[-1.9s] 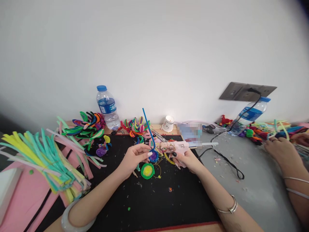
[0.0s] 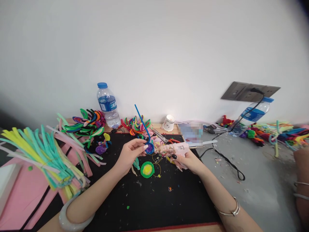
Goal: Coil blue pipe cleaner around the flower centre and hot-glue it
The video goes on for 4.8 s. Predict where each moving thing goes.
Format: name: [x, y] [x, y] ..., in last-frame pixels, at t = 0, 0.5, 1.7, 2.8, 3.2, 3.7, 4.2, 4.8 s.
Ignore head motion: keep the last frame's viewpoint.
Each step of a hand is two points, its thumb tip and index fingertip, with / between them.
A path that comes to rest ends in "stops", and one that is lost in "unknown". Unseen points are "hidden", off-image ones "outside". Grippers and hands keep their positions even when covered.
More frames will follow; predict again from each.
blue and purple pipe cleaner coil: [150, 148] [150, 148] [152, 154] [153, 156] [153, 156] [152, 154] [153, 156] [152, 153]
left hand: [148, 147]/[146, 144] [148, 146]/[147, 145] [150, 151]/[149, 149] [152, 152]/[151, 151] [151, 152]/[150, 151] [151, 151]/[149, 149] [152, 153]/[151, 151] [150, 150]/[149, 149]

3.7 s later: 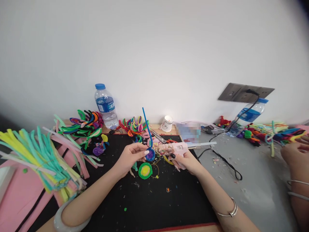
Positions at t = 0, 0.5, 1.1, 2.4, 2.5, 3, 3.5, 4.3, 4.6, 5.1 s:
pink hot glue gun: [179, 150] [180, 148] [180, 149] [183, 146] [184, 146] [188, 158] [215, 150] [216, 153] stops
right hand: [172, 155]/[169, 152] [173, 153]/[172, 155] [173, 154]/[171, 154] [176, 150]/[174, 153] [176, 149]/[174, 152] [190, 165]/[185, 157] [218, 157]/[218, 149] [165, 143]/[168, 147] [166, 144]/[168, 150] [163, 148]/[165, 154]

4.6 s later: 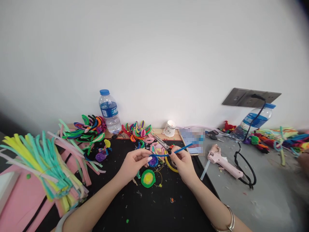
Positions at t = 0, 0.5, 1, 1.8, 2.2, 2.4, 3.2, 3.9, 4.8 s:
blue and purple pipe cleaner coil: [153, 160] [152, 157] [150, 156] [151, 155] [154, 155] [154, 156] [156, 158] [160, 152] [157, 158]
left hand: [151, 159]/[152, 155] [150, 155]/[150, 151] [148, 154]/[148, 150] [149, 153]/[149, 149] [151, 157]/[150, 149] [152, 158]/[150, 149] [156, 163]/[154, 154] [156, 164]/[155, 146] [151, 159]/[150, 147]
right hand: [169, 151]/[172, 157] [166, 155]/[169, 161] [164, 159]/[165, 166] [161, 163]/[160, 167] [162, 158]/[164, 163] [161, 160]/[163, 166] [160, 160]/[162, 166] [164, 157]/[164, 162] [162, 162]/[162, 165]

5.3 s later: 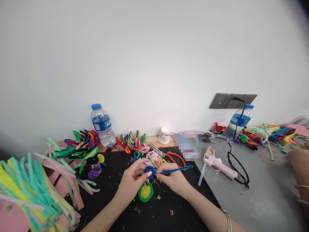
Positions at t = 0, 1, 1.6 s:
blue and purple pipe cleaner coil: [150, 172] [150, 171] [141, 160]
left hand: [150, 172]/[149, 160] [148, 171]/[150, 167] [141, 160]/[139, 158]
right hand: [156, 175]/[157, 178] [157, 174]/[157, 175] [191, 155]/[189, 143]

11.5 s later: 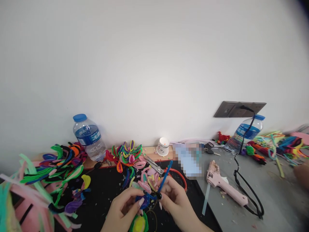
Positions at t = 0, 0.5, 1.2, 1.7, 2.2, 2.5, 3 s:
left hand: [142, 200]/[143, 197] [146, 203]/[146, 199] [147, 205]/[144, 205] [148, 206]/[144, 207] [147, 206]/[146, 200] [147, 206]/[148, 201] [146, 206]/[147, 203]
right hand: [158, 191]/[158, 189] [158, 199]/[160, 205] [157, 201]/[161, 208] [158, 201]/[162, 208] [156, 203]/[160, 212] stops

